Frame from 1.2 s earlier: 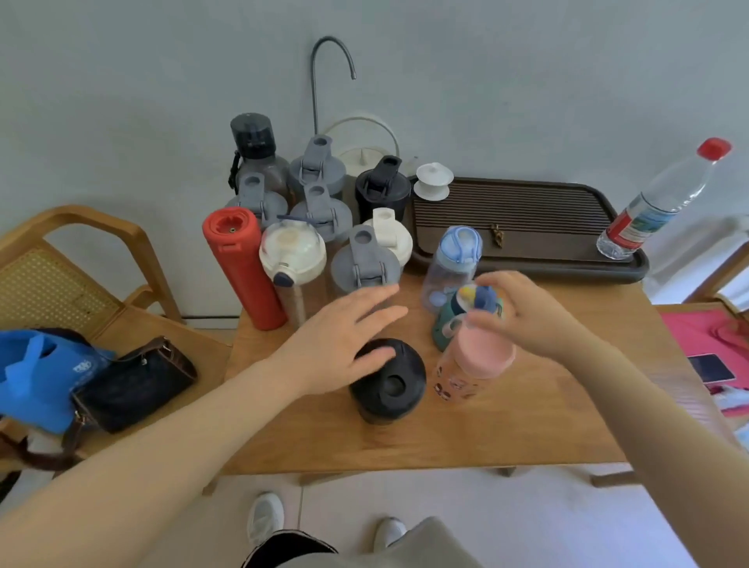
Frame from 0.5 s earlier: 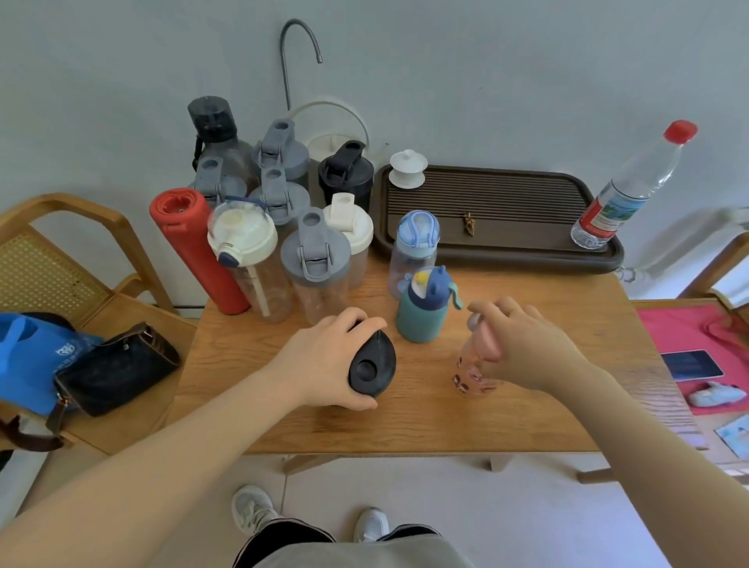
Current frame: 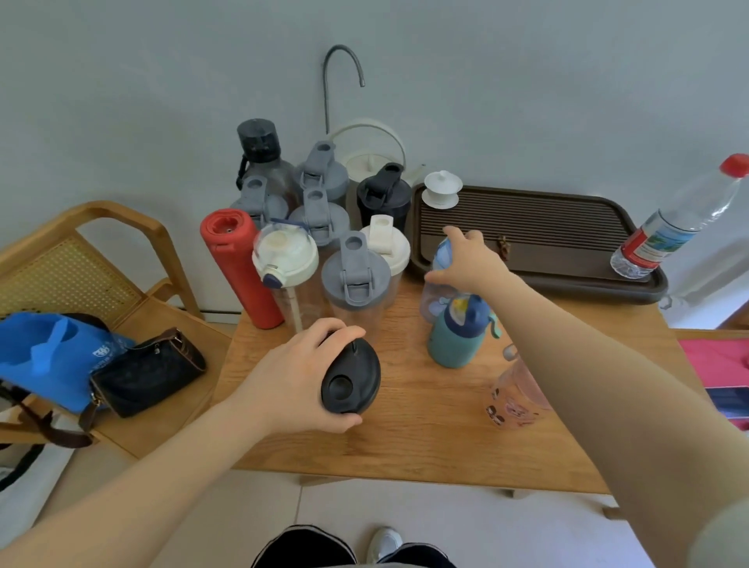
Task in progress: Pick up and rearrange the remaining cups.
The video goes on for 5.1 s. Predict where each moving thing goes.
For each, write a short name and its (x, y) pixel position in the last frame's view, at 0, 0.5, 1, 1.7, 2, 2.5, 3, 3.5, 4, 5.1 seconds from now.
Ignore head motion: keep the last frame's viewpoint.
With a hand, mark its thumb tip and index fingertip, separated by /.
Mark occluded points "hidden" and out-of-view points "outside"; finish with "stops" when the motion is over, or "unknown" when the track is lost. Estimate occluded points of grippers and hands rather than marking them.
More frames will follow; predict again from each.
black shaker cup with round spout cap: (349, 378) (317, 321) (446, 224) (446, 277) (439, 277) (432, 273) (444, 265) stops
clear bottle with light blue lid: (441, 281) (415, 345) (416, 374) (416, 374) (416, 374) (416, 374) (416, 374) (421, 360) (421, 323) (421, 324)
teal kids bottle with navy lid: (460, 331) (460, 331) (460, 331) (460, 331) (460, 331) (460, 331) (460, 331) (461, 333) (486, 300) (512, 265)
left hand: (364, 420)/(370, 325) (327, 371)/(346, 251) (465, 228)/(454, 152) (465, 290)/(456, 234) (429, 294)/(425, 212) (404, 276)/(390, 235) (460, 303)/(466, 271) (431, 362)/(452, 319) (431, 319)/(448, 275) (426, 316)/(447, 270)
right hand: (431, 275)/(447, 231) (410, 351)/(407, 292) (464, 343)/(474, 306) (503, 267)/(493, 260) (455, 279)/(453, 233) (428, 286)/(418, 229) (443, 269)/(460, 222) (465, 335)/(467, 297) (489, 301)/(485, 265) (514, 393)/(504, 332)

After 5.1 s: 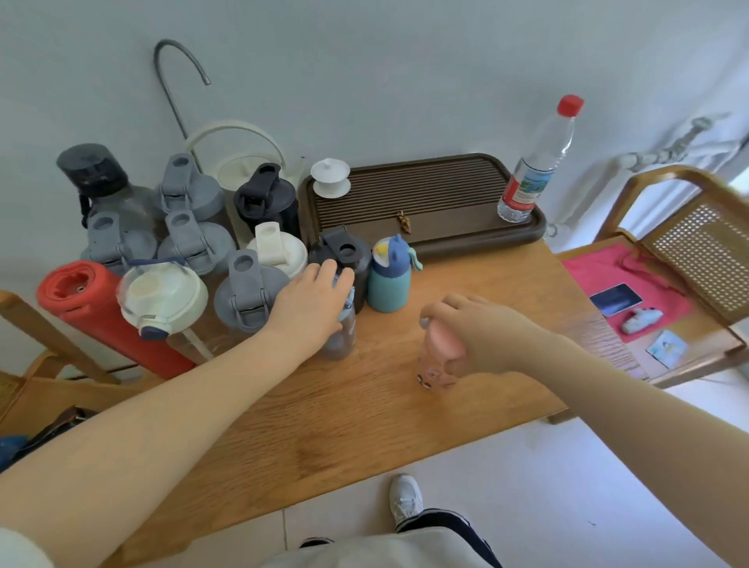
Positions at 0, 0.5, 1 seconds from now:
pink cartoon cup: (441, 353) (387, 303) (386, 301)
left hand: (341, 316)/(348, 264) (329, 318)/(331, 276) (351, 327)/(352, 271)
right hand: (438, 365)/(417, 309) (373, 308)/(384, 246) (386, 313)/(386, 262)

